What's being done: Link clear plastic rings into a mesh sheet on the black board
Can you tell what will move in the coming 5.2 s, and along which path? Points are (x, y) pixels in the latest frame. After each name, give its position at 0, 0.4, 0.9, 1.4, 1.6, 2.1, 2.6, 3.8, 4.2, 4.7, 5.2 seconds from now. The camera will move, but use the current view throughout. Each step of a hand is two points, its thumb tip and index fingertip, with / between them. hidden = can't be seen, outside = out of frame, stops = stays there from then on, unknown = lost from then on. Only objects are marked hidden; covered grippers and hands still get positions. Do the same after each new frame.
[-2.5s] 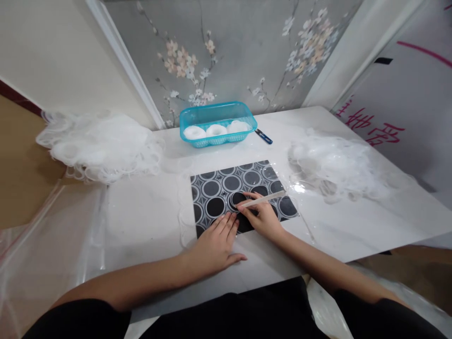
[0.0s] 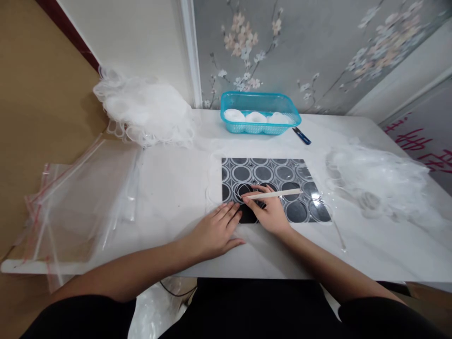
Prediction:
white-handled picking tool: (274, 194) (273, 193) (282, 162) (246, 182) (244, 182) (250, 211) (293, 108) (368, 125) (344, 138) (345, 151) (341, 155)
translucent mesh sheet of rings: (268, 188) (268, 188) (267, 186) (269, 188) (269, 188) (269, 188) (265, 186) (275, 179) stops
bunch of clear plastic rings: hidden hidden hidden hidden hidden hidden (258, 133) (339, 146) (293, 108) (285, 111) (281, 111)
left hand: (247, 244)/(241, 213) (246, 244)/(241, 213) (246, 246)/(241, 213) (247, 248)/(242, 215) (247, 248)/(243, 215) (247, 247)/(243, 215) (244, 241)/(244, 212) (327, 148)/(325, 154) (289, 106)/(300, 109) (284, 115)/(281, 117) (277, 110)/(277, 112)
right hand: (244, 199)/(241, 199) (245, 197)/(242, 199) (269, 165)/(260, 163) (228, 198)/(224, 201) (228, 198)/(225, 200) (230, 204)/(224, 207) (258, 127)/(256, 130) (364, 147)/(353, 152) (329, 142)/(321, 144) (324, 154)/(313, 159) (316, 160)/(306, 162)

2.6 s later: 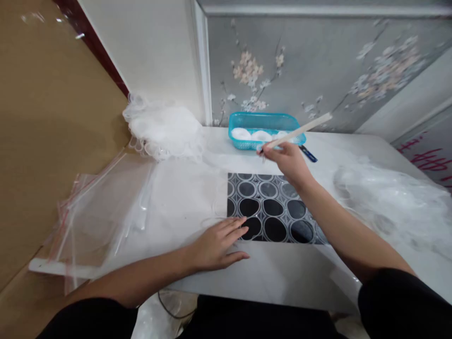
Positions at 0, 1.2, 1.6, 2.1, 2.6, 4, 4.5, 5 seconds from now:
white-handled picking tool: (297, 132) (369, 151) (349, 160) (353, 173) (348, 176) (372, 202) (335, 180) (238, 182)
translucent mesh sheet of rings: (271, 203) (281, 197) (281, 197) (281, 197) (281, 197) (282, 199) (272, 205) (273, 205)
bunch of clear plastic rings: (263, 153) (345, 169) (299, 130) (292, 130) (288, 130) (284, 136) stops
left hand: (248, 258)/(249, 228) (332, 169)/(329, 175) (294, 128)/(305, 131) (290, 133)/(287, 136) (284, 129)/(283, 131) (237, 233)/(233, 238) (243, 242)/(235, 222) (242, 231)/(236, 208)
right hand: (263, 148)/(262, 149) (365, 172)/(355, 176) (334, 163)/(326, 165) (330, 175)/(319, 178) (322, 180)/(312, 181) (386, 230)/(403, 244) (306, 201)/(305, 201) (229, 191)/(228, 192)

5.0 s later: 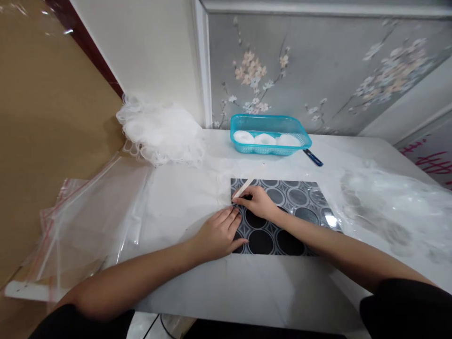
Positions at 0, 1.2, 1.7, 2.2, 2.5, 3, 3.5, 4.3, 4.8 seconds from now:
white-handled picking tool: (243, 188) (280, 190) (281, 195) (287, 189) (288, 197) (283, 199) (271, 213) (311, 189) (307, 195)
left hand: (249, 242)/(240, 216) (260, 232)/(252, 210) (243, 204)/(235, 193) (255, 226)/(253, 210) (254, 221)/(253, 199) (253, 219)/(251, 190) (253, 226)/(251, 211) (272, 233)/(264, 216) (282, 236)/(272, 210)
right hand: (233, 199)/(232, 199) (257, 199)/(254, 202) (257, 204)/(253, 205) (261, 190)/(258, 190) (260, 204)/(257, 204) (258, 203)/(255, 202) (257, 199)/(251, 200) (285, 192)/(281, 195) (280, 201)/(275, 202)

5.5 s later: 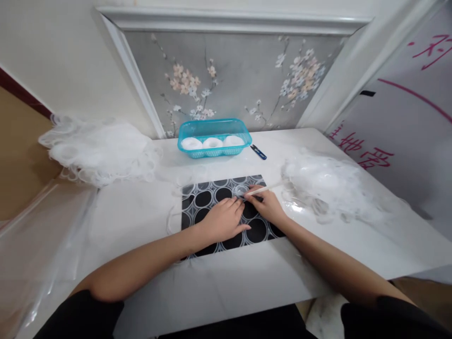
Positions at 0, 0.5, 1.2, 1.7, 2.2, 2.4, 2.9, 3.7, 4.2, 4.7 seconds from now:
white-handled picking tool: (256, 191) (259, 202) (282, 185) (287, 186) (282, 196) (271, 185) (319, 195) (390, 120) (338, 196) (210, 208)
translucent mesh sheet of rings: (227, 209) (227, 209) (227, 209) (227, 209) (227, 209) (227, 209) (228, 211) (238, 166) (231, 217) (229, 217)
left hand: (249, 227)/(243, 205) (250, 228)/(243, 205) (265, 224)/(259, 202) (265, 224)/(260, 202) (265, 224)/(261, 203) (264, 223)/(260, 202) (212, 212)/(206, 202) (152, 191)/(147, 202) (192, 281)/(195, 266) (206, 263)/(199, 242)
right hand: (246, 195)/(243, 198) (247, 196)/(241, 197) (265, 189)/(261, 190) (266, 190)/(262, 191) (265, 195)/(258, 197) (275, 178)/(268, 179) (297, 202)/(293, 206) (340, 129)/(339, 138) (292, 210)/(294, 215) (192, 225)/(189, 227)

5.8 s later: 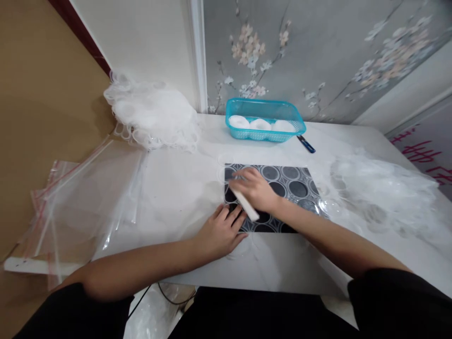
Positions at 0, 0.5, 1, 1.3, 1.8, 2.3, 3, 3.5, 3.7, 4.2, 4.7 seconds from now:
white-handled picking tool: (244, 202) (345, 146) (283, 187) (284, 187) (264, 196) (331, 149) (336, 175) (300, 184) (301, 185) (395, 135) (373, 183)
bunch of clear plastic rings: hidden hidden hidden hidden hidden hidden (307, 185) hidden hidden hidden (342, 193)
left hand: (248, 235)/(245, 214) (248, 234)/(247, 215) (264, 233)/(252, 203) (264, 233)/(252, 203) (264, 233)/(250, 201) (263, 227)/(249, 200) (275, 223)/(266, 196) (270, 224)/(266, 199) (270, 223)/(267, 199) (271, 227)/(268, 201) (298, 225)/(291, 199)
right hand: (237, 183)/(231, 184) (298, 144)/(289, 145) (259, 196)/(255, 197) (259, 196)/(255, 196) (266, 180)/(259, 181) (297, 155)/(289, 158) (318, 167)/(317, 168) (276, 190)/(271, 187) (276, 189)/(272, 188) (326, 150)/(317, 152) (347, 176)/(343, 177)

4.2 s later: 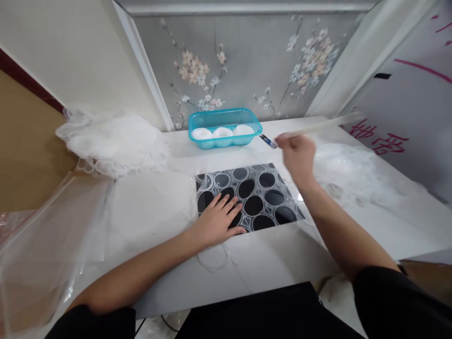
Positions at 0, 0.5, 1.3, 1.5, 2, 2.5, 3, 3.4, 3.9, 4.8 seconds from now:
white-handled picking tool: (321, 126) (320, 169) (294, 180) (296, 171) (313, 176) (305, 176) (288, 180) (280, 202) (312, 173) (307, 169)
left hand: (246, 231)/(242, 205) (269, 222)/(262, 198) (269, 209)/(265, 185) (270, 206)/(264, 182) (283, 183)/(281, 168) (281, 179)/(282, 167) (262, 208)/(261, 195) (263, 210)/(265, 195) (278, 207)/(276, 192) (282, 208)/(279, 189)
right hand: (277, 148)/(271, 151) (300, 167)/(298, 169) (270, 191)/(267, 192) (279, 180)/(274, 182) (278, 183)/(278, 186) (276, 182)/(275, 185) (270, 184)/(268, 188) (267, 191)/(262, 190) (293, 172)/(289, 175) (304, 157)/(296, 157)

